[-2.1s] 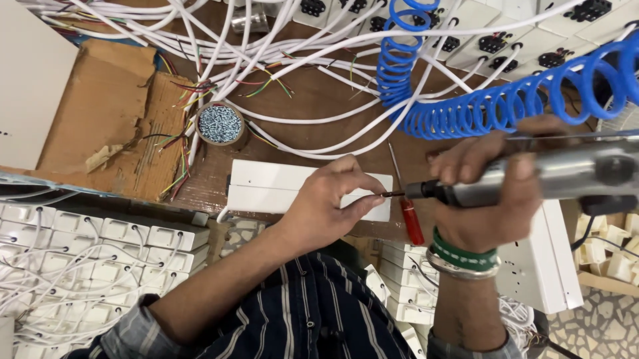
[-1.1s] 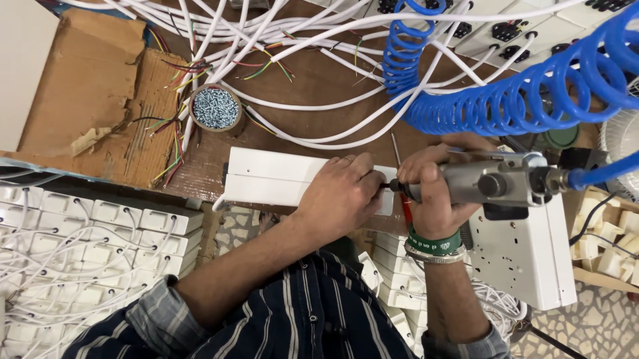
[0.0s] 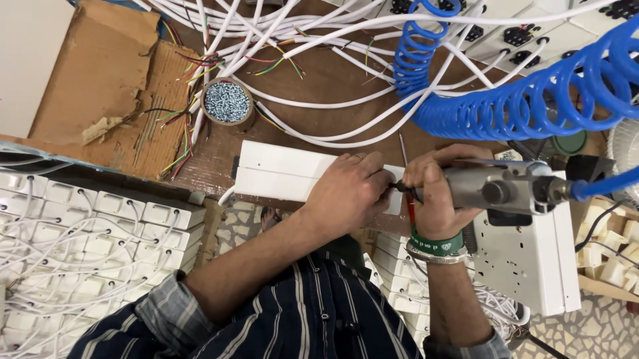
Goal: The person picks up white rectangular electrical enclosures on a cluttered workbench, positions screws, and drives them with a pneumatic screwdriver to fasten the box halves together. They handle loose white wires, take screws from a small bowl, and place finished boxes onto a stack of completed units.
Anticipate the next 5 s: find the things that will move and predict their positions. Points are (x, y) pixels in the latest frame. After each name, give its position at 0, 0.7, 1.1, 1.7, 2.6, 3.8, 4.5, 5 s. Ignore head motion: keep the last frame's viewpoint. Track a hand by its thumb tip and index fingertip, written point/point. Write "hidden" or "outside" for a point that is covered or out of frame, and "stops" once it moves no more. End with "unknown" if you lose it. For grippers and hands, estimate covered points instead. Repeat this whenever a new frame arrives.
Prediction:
silver pneumatic screwdriver with blue coiled hose: (479, 186) (480, 183) (483, 187) (449, 208) (364, 192) (287, 128) (295, 122) (295, 133)
left hand: (384, 199)/(383, 188) (388, 203)/(381, 191) (386, 208)/(385, 193) (218, 229)/(231, 209) (250, 229)/(262, 218) (244, 174)/(207, 136) (253, 169)/(233, 166) (250, 167)/(233, 163)
right hand: (427, 165)/(445, 150) (429, 164)/(447, 148) (431, 168)/(454, 146) (436, 198)/(435, 159) (334, 187)/(333, 130) (248, 131)/(257, 98) (247, 126)/(257, 99) (246, 137)/(255, 109)

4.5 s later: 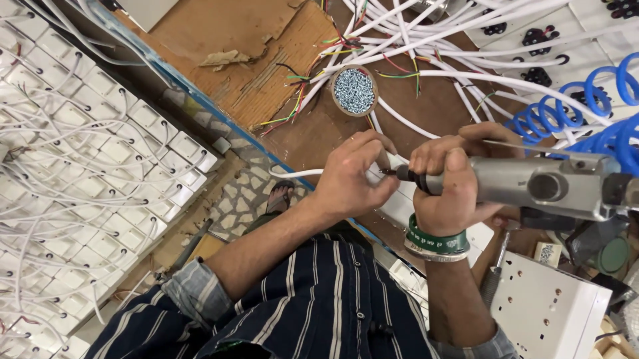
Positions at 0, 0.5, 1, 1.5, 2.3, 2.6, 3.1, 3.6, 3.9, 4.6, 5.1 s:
silver pneumatic screwdriver with blue coiled hose: (514, 183) (505, 191) (503, 190) (505, 193) (507, 190) (512, 192) (514, 195) (513, 194) (504, 192) (497, 191) (483, 186)
left hand: (393, 179)/(381, 169) (390, 176)/(382, 166) (393, 173)/(384, 165) (394, 174)/(385, 166) (397, 174)/(385, 166) (395, 175)/(386, 166) (395, 178)/(387, 167) (394, 177)/(390, 160) (400, 187)/(405, 148) (490, 234)/(484, 194) (461, 213)/(465, 157)
right hand: (455, 156)/(472, 135) (442, 163)/(462, 142) (442, 161)/(461, 143) (442, 161)/(462, 147) (446, 158)/(466, 147) (448, 158)/(470, 143) (451, 160)/(470, 138) (445, 154)/(469, 142) (442, 155)/(466, 142) (408, 153)/(443, 125) (412, 152)/(445, 132)

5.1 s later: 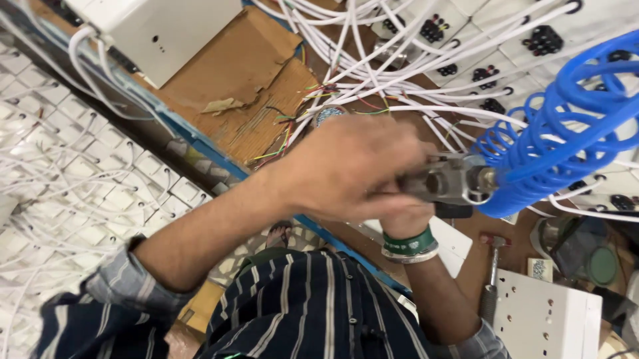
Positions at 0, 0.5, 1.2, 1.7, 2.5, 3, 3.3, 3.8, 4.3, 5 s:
white rectangular electrical enclosure: (394, 214) (387, 216) (383, 217) (385, 221) (418, 232) (415, 230) (405, 238) (381, 255) (407, 245) (418, 235)
silver pneumatic screwdriver with blue coiled hose: (431, 182) (445, 190) (441, 183) (441, 177) (546, 290) (474, 268) (468, 280) stops
left hand: (413, 203)/(407, 157) (363, 199)/(361, 186) (361, 195)/(358, 185) (364, 196)/(360, 183) (363, 182)/(373, 169) (362, 174)/(365, 169) (368, 192)/(374, 182) (349, 199)/(320, 199) (392, 203)/(382, 195) (362, 162)/(370, 168)
right hand: (380, 168)/(404, 148) (383, 169)/(403, 153) (380, 161)/(399, 152) (383, 160)/(402, 151) (527, 280)/(538, 285) (468, 274)/(494, 269) (458, 255)/(430, 253) (442, 266)/(413, 261) (450, 260)/(424, 252) (481, 300)/(481, 299)

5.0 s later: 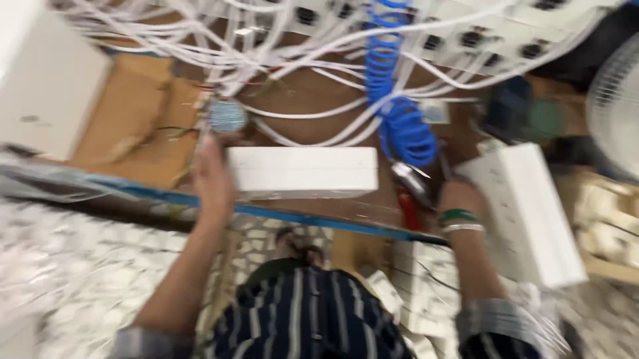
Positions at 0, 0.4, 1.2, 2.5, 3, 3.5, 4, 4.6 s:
white rectangular electrical enclosure: (303, 172) (303, 177) (296, 174) (294, 175) (306, 182) (308, 198) (304, 223) (303, 183)
small red-headed hammer with black grip: (445, 175) (442, 178) (398, 210) (452, 188) stops
left hand: (205, 140)/(230, 141) (247, 143)/(244, 144) (245, 149)/(240, 143) (199, 161)/(223, 157) (223, 172)/(236, 173) (225, 189)/(244, 212) (242, 195)/(256, 211) (248, 207)/(229, 155)
right hand: (446, 194)/(447, 193) (434, 187)/(452, 183) (395, 206)/(380, 225) (445, 200)/(457, 188) (396, 162)/(392, 163) (383, 170)/(365, 171) (364, 201)/(354, 210) (332, 210)/(352, 165)

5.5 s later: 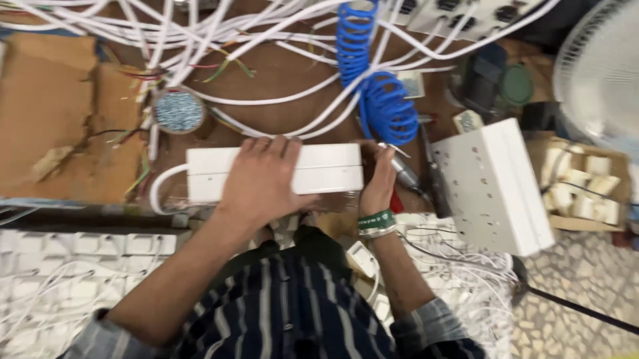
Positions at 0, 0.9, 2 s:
small red-headed hammer with black grip: (433, 166) (435, 166) (379, 212)
right hand: (386, 154)/(362, 150) (429, 179)/(443, 171) (385, 208)/(371, 235)

